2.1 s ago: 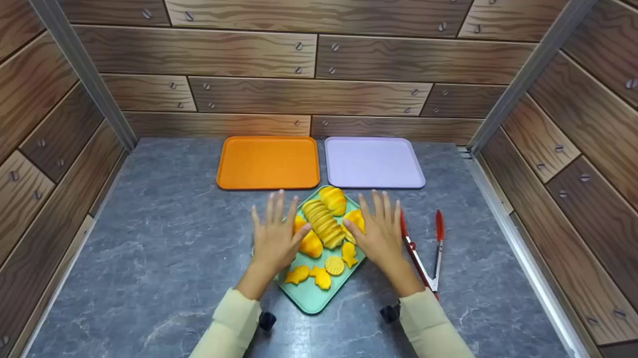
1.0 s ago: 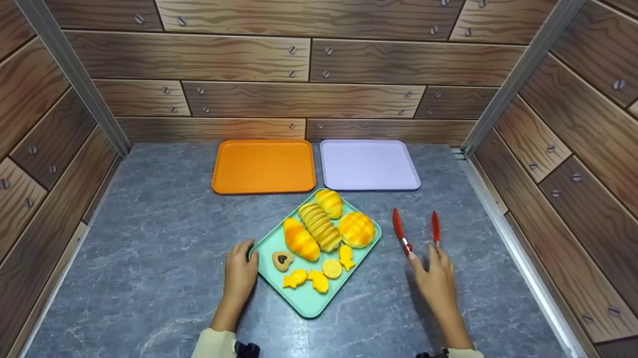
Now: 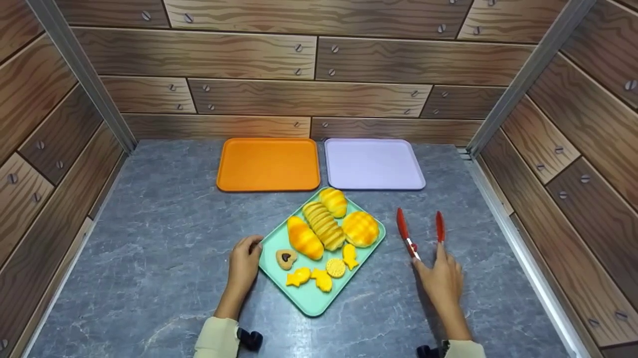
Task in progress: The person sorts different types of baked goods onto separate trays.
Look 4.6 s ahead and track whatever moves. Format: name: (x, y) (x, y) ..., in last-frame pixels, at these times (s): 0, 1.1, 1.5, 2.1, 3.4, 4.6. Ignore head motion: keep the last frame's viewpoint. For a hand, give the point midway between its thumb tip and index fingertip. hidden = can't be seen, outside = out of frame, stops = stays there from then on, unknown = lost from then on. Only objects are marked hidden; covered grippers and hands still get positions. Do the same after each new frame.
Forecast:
red-tipped metal tongs: (427, 250) (427, 250) (425, 246) (401, 256) (393, 255) (396, 253)
right hand: (434, 254) (435, 256) (434, 256) (413, 263) stops

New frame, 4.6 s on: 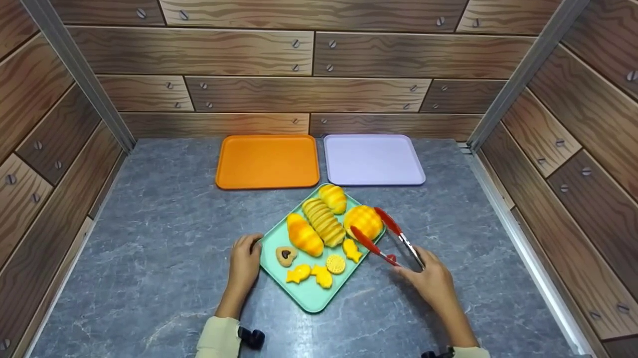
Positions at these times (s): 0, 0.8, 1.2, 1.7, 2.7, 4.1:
red-tipped metal tongs: (396, 249) (401, 236) (412, 221) (423, 205) (424, 190) (409, 206)
round crosshatched bun: (363, 223) (370, 211) (383, 195) (398, 181) (406, 170) (406, 171)
right hand: (410, 259) (416, 246) (424, 232) (432, 216) (432, 205) (420, 219)

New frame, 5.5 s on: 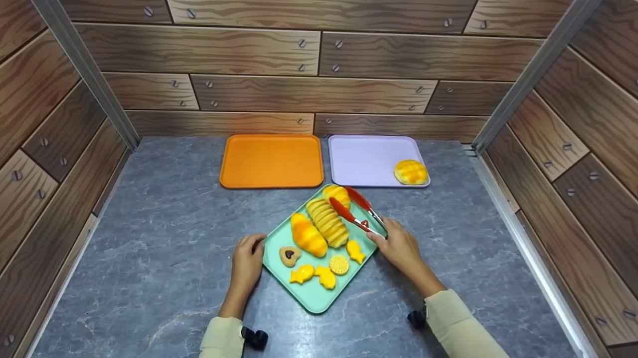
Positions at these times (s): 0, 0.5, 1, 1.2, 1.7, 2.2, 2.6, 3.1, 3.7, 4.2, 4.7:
red-tipped metal tongs: (367, 219) (368, 218) (374, 210) (381, 203) (406, 180) (422, 166) (418, 163) (419, 164) (421, 167) (418, 180) (398, 199)
small striped yellow bun: (337, 198) (338, 198) (342, 187) (351, 179) (382, 156) (403, 142) (405, 143) (407, 146) stops
right hand: (382, 228) (383, 228) (388, 221) (394, 215) (416, 195) (430, 182) (427, 178) (426, 180) (428, 180) (426, 194) (411, 210)

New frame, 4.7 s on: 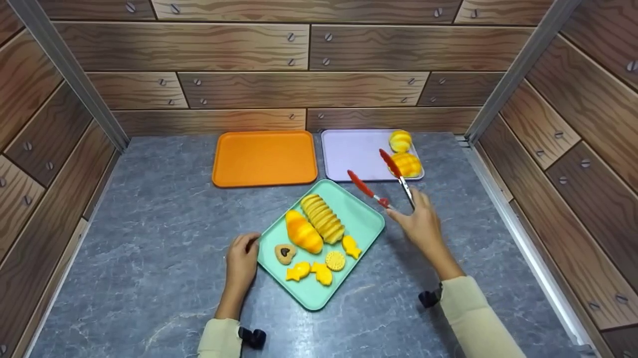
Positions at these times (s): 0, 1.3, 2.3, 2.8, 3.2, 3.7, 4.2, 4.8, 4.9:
red-tipped metal tongs: (393, 193) (369, 245) (365, 244) (363, 243) (361, 242) (365, 237) (375, 219) (394, 203) (394, 199)
long ridged bread loaf: (322, 219) (322, 219) (322, 219) (323, 215) (323, 214) (326, 207) (344, 187) (373, 168) (374, 166)
right hand: (406, 204) (384, 253) (384, 256) (378, 250) (377, 251) (379, 246) (390, 232) (404, 213) (403, 210)

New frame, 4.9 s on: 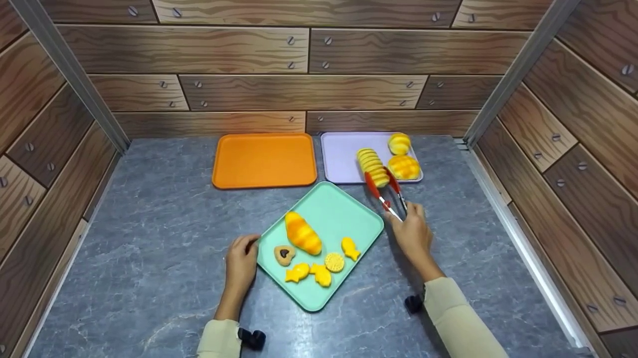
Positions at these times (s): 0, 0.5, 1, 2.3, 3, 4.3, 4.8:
red-tipped metal tongs: (393, 201) (387, 189) (385, 181) (385, 191) (362, 226) (336, 258) (337, 258)
long ridged bread loaf: (373, 168) (371, 160) (371, 154) stops
right hand: (402, 212) (398, 200) (394, 192) (393, 201) (375, 236) (353, 269) (354, 268)

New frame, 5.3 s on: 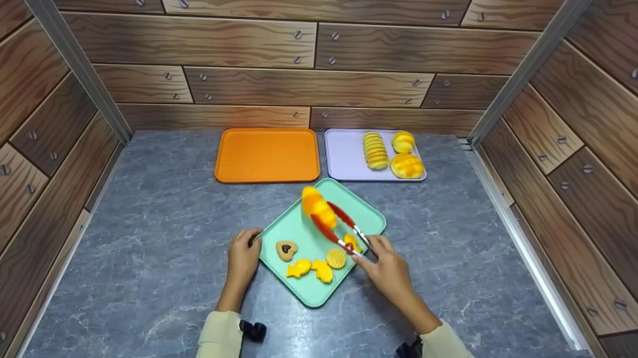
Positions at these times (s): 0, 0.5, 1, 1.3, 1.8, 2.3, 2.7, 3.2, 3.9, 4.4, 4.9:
red-tipped metal tongs: (351, 239) (370, 212) (376, 193) (377, 189) (381, 183) (379, 183) (377, 187) (379, 204) (380, 237) (383, 253) (384, 254)
orange-yellow croissant: (318, 208) (342, 181) (356, 166) (359, 163) (365, 158) stops
right hand: (366, 249) (382, 223) (387, 204) (387, 200) (390, 195) (389, 191) (388, 197) (389, 215) (393, 245) (400, 260) (403, 261)

